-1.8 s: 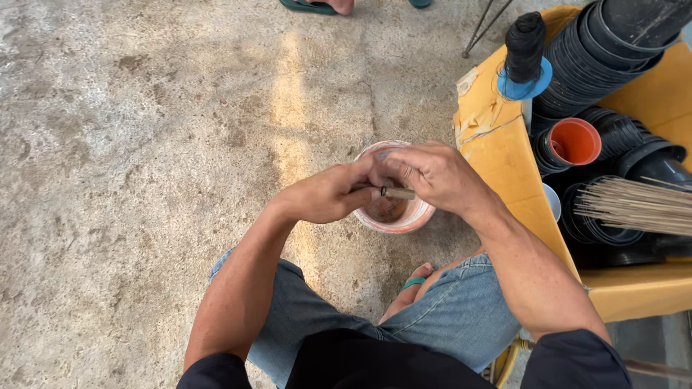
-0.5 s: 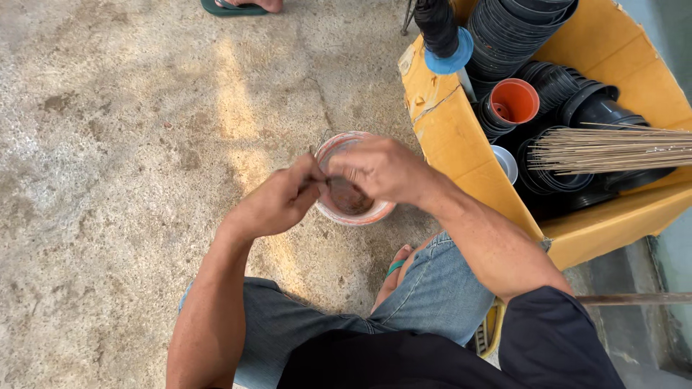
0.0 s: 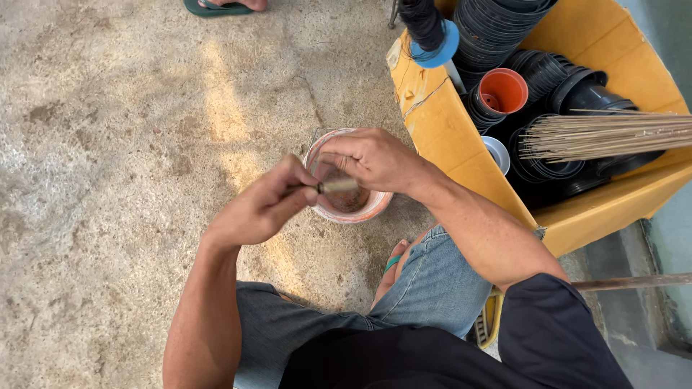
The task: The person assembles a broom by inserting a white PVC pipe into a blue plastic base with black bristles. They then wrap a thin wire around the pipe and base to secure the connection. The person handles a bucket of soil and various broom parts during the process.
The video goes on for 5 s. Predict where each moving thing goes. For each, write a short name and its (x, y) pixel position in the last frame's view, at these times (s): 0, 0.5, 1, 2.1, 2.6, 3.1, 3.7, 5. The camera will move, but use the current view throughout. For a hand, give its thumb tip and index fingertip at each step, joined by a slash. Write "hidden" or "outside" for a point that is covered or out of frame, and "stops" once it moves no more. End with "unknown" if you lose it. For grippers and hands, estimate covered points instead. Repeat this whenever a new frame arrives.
short wooden stick with black wire band: (323, 187) (311, 185) (304, 158) (308, 157) (314, 163) (310, 89) (324, 69) (301, 76)
left hand: (308, 188)/(306, 187) (302, 186)/(300, 182) (300, 175)/(295, 171) (304, 166)/(298, 161) (308, 174)/(300, 166) (432, 235)/(443, 220) (430, 226)/(422, 202) (419, 303)/(414, 298)
right hand: (327, 170)/(322, 168) (328, 168)/(319, 163) (333, 181)/(323, 175) (321, 170)/(317, 160) (322, 153)/(320, 149) (313, 84)/(320, 82) (323, 59)/(329, 62) (299, 67)/(305, 70)

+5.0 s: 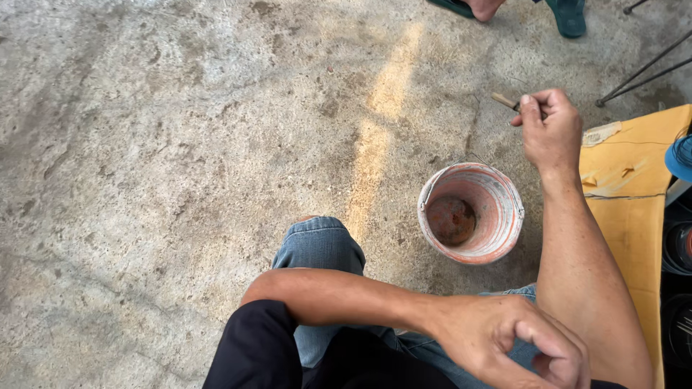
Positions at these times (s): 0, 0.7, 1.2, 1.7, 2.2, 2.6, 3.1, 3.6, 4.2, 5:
short wooden stick with black wire band: (518, 107) (508, 126) (509, 157) (486, 165) (484, 179) (482, 164) (475, 166) (475, 183) (478, 188) (476, 198)
left hand: outside outside (496, 160)/(499, 135) (480, 172)/(477, 159) (474, 179)/(479, 173) (475, 172)/(471, 166) (470, 171)/(466, 167) (469, 183)/(466, 178) (468, 186)/(467, 183) (464, 193)/(464, 188)
right hand: (525, 99)/(525, 104) (514, 117)/(517, 123) (519, 154)/(519, 155) (494, 161)/(493, 163) (493, 170)/(485, 171) (494, 169)/(497, 161) (481, 182)/(485, 172) (490, 185)/(493, 176) (497, 179)/(495, 175) (491, 182)/(493, 175)

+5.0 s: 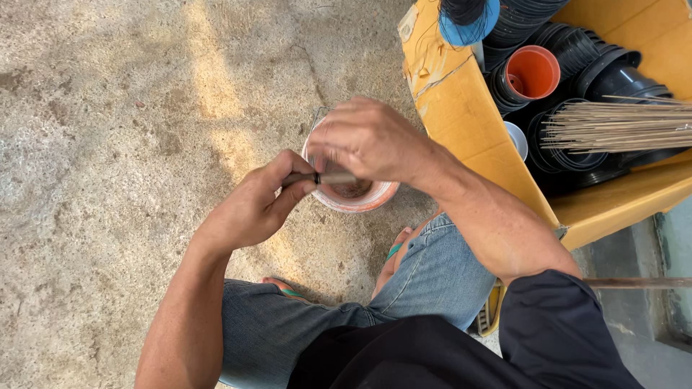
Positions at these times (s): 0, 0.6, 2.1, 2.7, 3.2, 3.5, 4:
short wooden stick with black wire band: (318, 178) (289, 149) (293, 147) (287, 149) (297, 162) (285, 140) (286, 140)
left hand: (304, 182)/(301, 177) (287, 163)/(283, 158) (290, 163)/(282, 156) (286, 159)/(278, 157) (296, 169)/(288, 165) (284, 156)/(277, 152) (284, 154)/(278, 150)
right hand: (317, 158)/(314, 150) (324, 153)/(309, 149) (316, 169)/(302, 162) (310, 171)/(301, 165) (313, 162)/(307, 157) (314, 172)/(308, 168) (312, 181)/(305, 176)

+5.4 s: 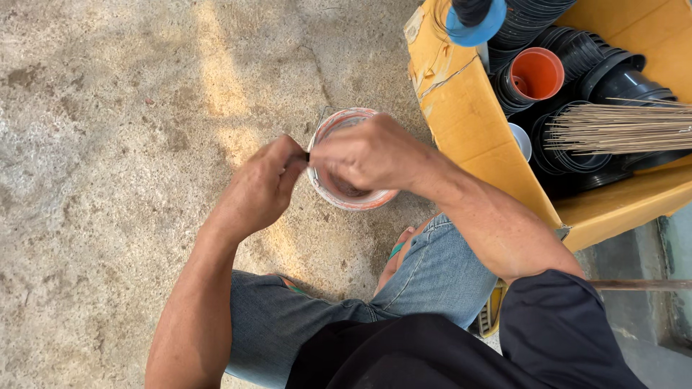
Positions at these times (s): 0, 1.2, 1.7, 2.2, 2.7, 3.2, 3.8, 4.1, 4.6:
short wooden stick with black wire band: (306, 157) (311, 163) (302, 152) (290, 133) (285, 131) (286, 132) (299, 154) (293, 135) (296, 142)
left hand: (304, 163)/(298, 159) (301, 169)/(300, 166) (298, 162)/(296, 160) (292, 148)/(289, 147) (287, 145)/(285, 144) (284, 146)/(280, 148) (297, 158)/(292, 160) (292, 152)/(287, 148) (293, 155)/(287, 154)
right hand: (325, 165)/(315, 163) (321, 151)/(318, 148) (323, 149)/(318, 151) (317, 162)/(311, 157) (315, 164)/(310, 158) (316, 166)/(308, 163) (317, 165)/(313, 160) (316, 162)/(311, 159) (316, 168)/(304, 167)

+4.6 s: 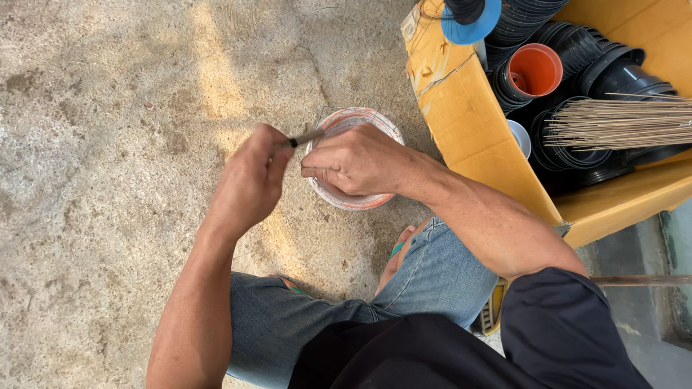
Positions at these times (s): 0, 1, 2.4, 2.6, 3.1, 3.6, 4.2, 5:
short wooden stick with black wire band: (295, 142) (309, 163) (315, 174) (292, 139) (289, 137) (297, 146) (315, 174) (300, 149)
left hand: (293, 155)/(286, 154) (303, 167)/(298, 166) (306, 176)/(301, 172) (294, 158)/(289, 155) (290, 153)/(285, 151) (295, 159)/(290, 157) (305, 178)/(302, 175) (296, 161)/(291, 157)
right hand: (315, 168)/(304, 167) (315, 158)/(313, 155) (318, 155)/(313, 149) (326, 162)/(310, 158) (324, 166)/(314, 166) (320, 171)/(309, 168) (319, 154)/(314, 149) (317, 173)/(312, 170)

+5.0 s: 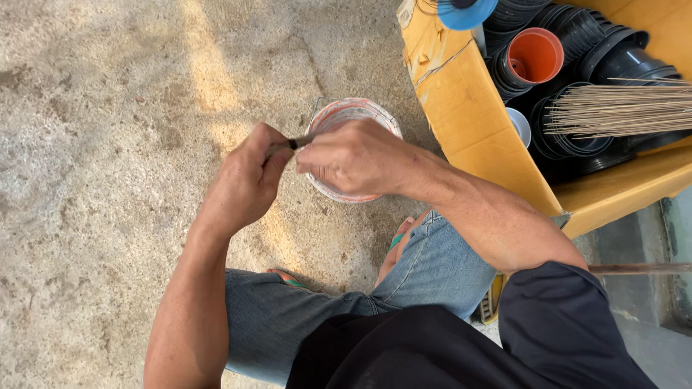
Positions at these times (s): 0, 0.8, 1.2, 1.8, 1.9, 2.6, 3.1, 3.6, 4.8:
short wooden stick with black wire band: (293, 144) (312, 164) (295, 144) (298, 150) (312, 165) (282, 133) (283, 132) (283, 132) (291, 144)
left hand: (290, 156)/(285, 152) (304, 171)/(297, 166) (292, 152)/(283, 152) (296, 158)/(289, 159) (303, 172)/(298, 169) (284, 149)/(279, 147) (282, 149)/(277, 147) (283, 147)/(275, 142) (289, 157)/(285, 154)
right hand: (311, 168)/(306, 166) (318, 139)/(312, 134) (322, 157)/(310, 155) (314, 155)/(306, 152) (316, 140)/(308, 134) (315, 159)/(302, 157) (313, 162)/(306, 162) (309, 159)/(301, 159) (316, 142)/(308, 142)

